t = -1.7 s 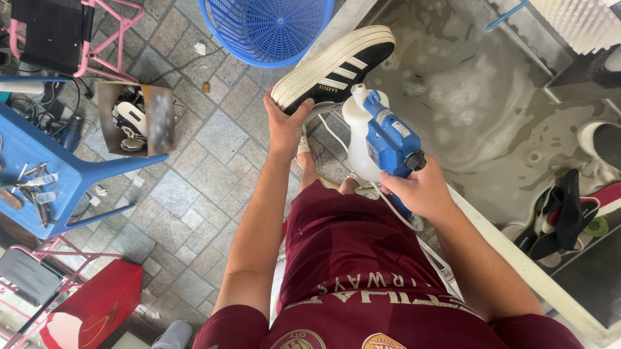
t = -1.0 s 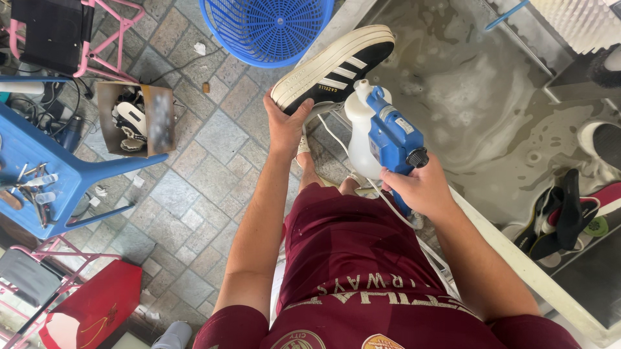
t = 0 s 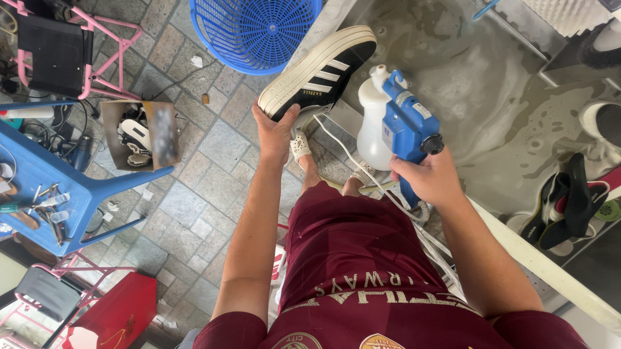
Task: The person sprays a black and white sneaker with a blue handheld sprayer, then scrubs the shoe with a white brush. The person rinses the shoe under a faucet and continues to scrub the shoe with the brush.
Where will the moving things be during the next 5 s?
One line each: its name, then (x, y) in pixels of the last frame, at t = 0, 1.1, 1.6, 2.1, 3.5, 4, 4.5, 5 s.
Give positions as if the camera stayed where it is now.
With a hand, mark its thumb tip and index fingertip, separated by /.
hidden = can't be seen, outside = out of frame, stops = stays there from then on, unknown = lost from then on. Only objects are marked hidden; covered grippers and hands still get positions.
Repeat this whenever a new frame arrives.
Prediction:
black sneaker with white stripes: (318, 75) (252, 90) (231, 123) (327, 148) (421, 113) (411, 145) (426, 146) (409, 140)
blue handheld sprayer with white bottle: (400, 124) (359, 132) outside hidden hidden hidden hidden hidden
left hand: (297, 107)/(267, 94) (244, 141)/(245, 126) (221, 175)/(215, 143) (282, 148)/(301, 128) (367, 148)/(372, 72) (408, 135)/(416, 92) (424, 141)/(427, 96) (424, 148)/(422, 99)
right hand: (394, 160)/(395, 139) (361, 173)/(358, 157) outside outside (423, 129)/(426, 92) (418, 149)/(429, 112) (431, 155)/(444, 118) (395, 146)/(428, 111)

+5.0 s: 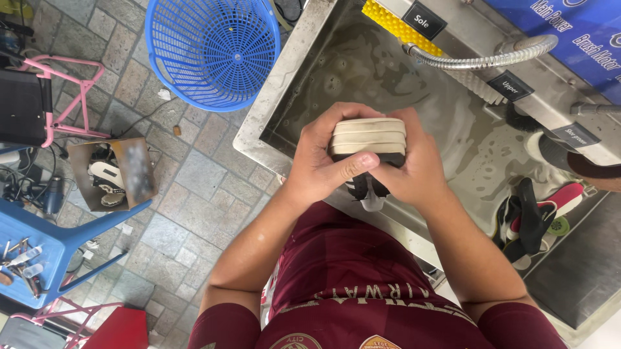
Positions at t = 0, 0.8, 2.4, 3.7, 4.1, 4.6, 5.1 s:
black sneaker with white stripes: (369, 153) (341, 158) (320, 147) (296, 150) (293, 142) (277, 129) (281, 127)
small white brush: hidden hidden hidden (329, 133) (328, 117) (310, 96) (315, 99)
left hand: (378, 160)/(373, 119) (290, 114)/(306, 98) (302, 144)/(281, 117) (296, 159)/(309, 146) (313, 139)/(292, 127) (292, 123)/(275, 117) (291, 119)/(273, 124)
right hand: (359, 159)/(383, 126) (361, 153)/(341, 124) unknown

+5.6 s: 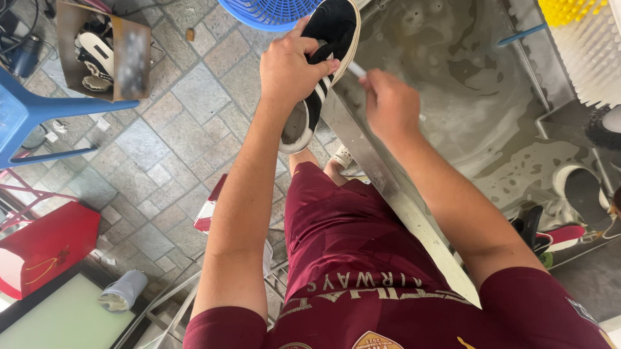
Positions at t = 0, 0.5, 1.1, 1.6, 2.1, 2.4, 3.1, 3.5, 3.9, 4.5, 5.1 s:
black sneaker with white stripes: (318, 73) (318, 70) (309, 57) (308, 59) (311, 61) (306, 61) (307, 63) (310, 58) (313, 63) stops
small white brush: (361, 74) (336, 100) (346, 74) (347, 52) (338, 71) (332, 81) (332, 108) (332, 93) (344, 80) (385, 97) (331, 101)
left hand: (335, 65)/(306, 69) (334, 62)/(308, 64) (332, 84)/(308, 65) (317, 74)/(298, 54) (317, 78)/(300, 70) (318, 77)/(298, 74) (318, 74)/(297, 75) (321, 76)/(299, 77) stops
right hand: (366, 82)/(366, 83) (344, 107)/(343, 105) (350, 78)/(355, 82) (353, 61)/(357, 65) (351, 78)/(348, 78) (346, 95)/(340, 89) (342, 111)/(340, 112) (347, 103)/(342, 102) (357, 87)/(357, 85) (387, 103)/(387, 104) (344, 106)/(339, 104)

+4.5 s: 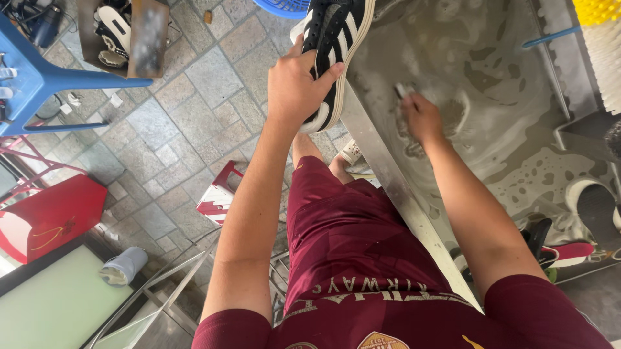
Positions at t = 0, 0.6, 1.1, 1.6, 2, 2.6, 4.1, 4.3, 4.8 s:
small white brush: (404, 94) (351, 94) (351, 107) (347, 115) (359, 49) (356, 94) (371, 52) (364, 56) (353, 78)
left hand: (341, 67)/(317, 69) (341, 72)/(317, 69) (341, 70)/(318, 68) (342, 67)/(319, 66) (339, 60)/(316, 66) (340, 63)/(316, 71) (341, 64)/(318, 66) (344, 61)/(321, 63) (345, 52)/(322, 56)
right hand: (405, 100)/(405, 101) (364, 100)/(358, 98) (362, 111)/(360, 109) (359, 116)/(358, 116) (371, 57)/(370, 61) (369, 97)/(372, 97) (372, 68)/(375, 71) (368, 59)/(378, 70) (357, 73)/(365, 85)

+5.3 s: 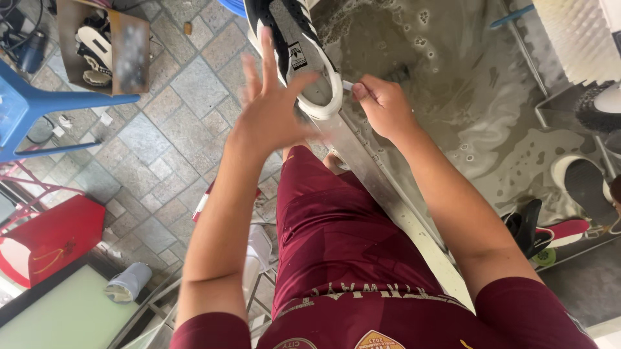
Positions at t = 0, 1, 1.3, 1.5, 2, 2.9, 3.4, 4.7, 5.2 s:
black sneaker with white stripes: (294, 48) (283, 49) (281, 49) (280, 51) (303, 51) (300, 61) (289, 49) (297, 55) (295, 58)
small white brush: (352, 87) (390, 70) (369, 37) (361, 48) (370, 56) (344, 57) (338, 36) (332, 45) (335, 43)
left hand: (317, 120)/(305, 80) (347, 49)/(335, 45) (344, 34)/(336, 39) (345, 33)/(337, 37) (360, 32)/(357, 35) (330, 9)/(314, 14) (322, 61)/(294, 37) (319, 48)/(297, 39) (320, 47)/(300, 39)
right hand: (353, 86)/(358, 97) (397, 78)/(395, 87) (373, 38)/(372, 55) (363, 53)/(364, 68) (373, 58)/(377, 78) (346, 60)/(355, 63) (340, 34)/(348, 47) (334, 44)/(343, 61) (337, 47)/(347, 62)

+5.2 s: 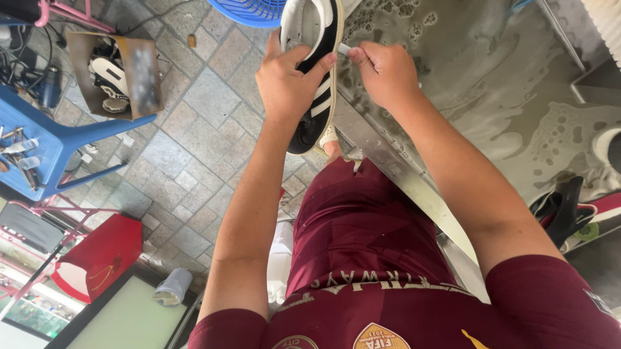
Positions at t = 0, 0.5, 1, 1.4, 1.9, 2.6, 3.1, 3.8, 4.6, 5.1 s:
small white brush: (349, 51) (347, 66) (348, 72) (351, 66) (347, 79) (349, 73) (421, 96) (349, 87) (347, 42) (347, 50)
left hand: (336, 59)/(315, 53) (332, 60)/(315, 52) (331, 68)/(313, 58) (331, 69)/(314, 57) (330, 70)/(311, 59) (331, 71)/(313, 59) (326, 65)/(310, 59) (321, 50)/(303, 55) (329, 56)/(307, 55) (328, 58)/(308, 58)
right hand: (351, 55)/(362, 67) (349, 67)/(360, 81) (351, 79)/(358, 90) (351, 71)/(362, 81) (350, 85)/(355, 91) (349, 81)/(360, 89) (421, 104)/(423, 111) (357, 90)/(367, 102) (350, 39)/(373, 53) (352, 46)/(370, 64)

